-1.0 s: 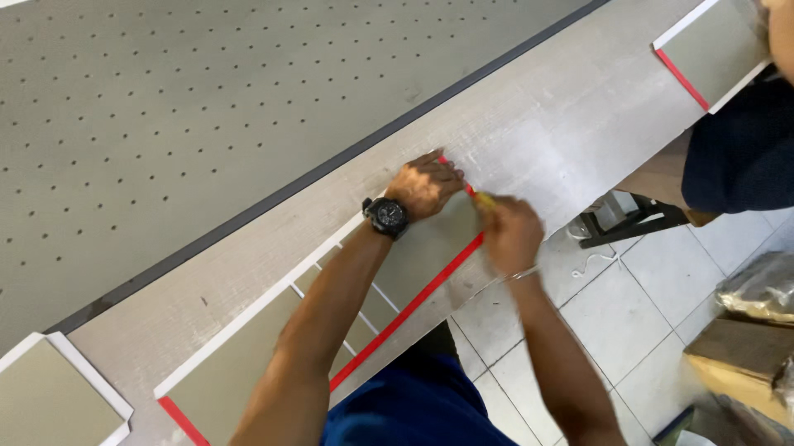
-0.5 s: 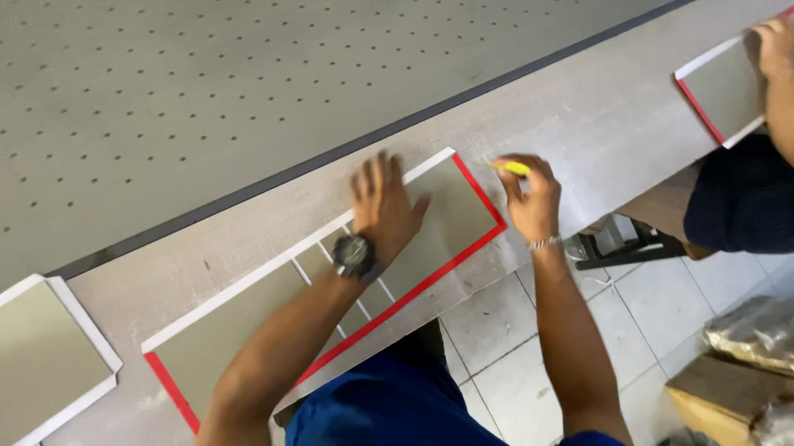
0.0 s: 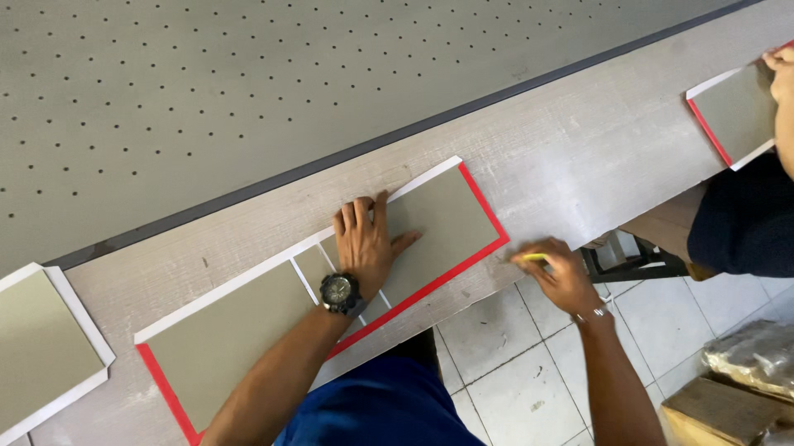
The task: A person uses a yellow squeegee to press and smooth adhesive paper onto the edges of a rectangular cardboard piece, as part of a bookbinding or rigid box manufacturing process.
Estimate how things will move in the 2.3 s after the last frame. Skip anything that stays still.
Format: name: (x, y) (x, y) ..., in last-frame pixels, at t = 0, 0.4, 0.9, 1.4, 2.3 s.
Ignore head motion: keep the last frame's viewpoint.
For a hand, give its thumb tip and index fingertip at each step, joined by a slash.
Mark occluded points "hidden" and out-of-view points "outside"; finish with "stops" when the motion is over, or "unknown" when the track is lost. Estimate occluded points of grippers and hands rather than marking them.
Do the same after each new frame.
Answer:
yellow squeegee: (530, 258) (524, 143) (502, 147) (485, 180) (507, 174)
long grey cardboard with red paper edges: (325, 287) (344, 269) (342, 271) (338, 275) (333, 276)
left hand: (419, 237)/(384, 194) (440, 229)/(421, 190) (437, 227)/(418, 186) (437, 228)/(423, 202) (418, 253)/(407, 225)
right hand: (518, 257)/(515, 256) (516, 154)/(521, 148) (496, 158)/(496, 152) (483, 188)/(479, 178) (510, 182)/(503, 170)

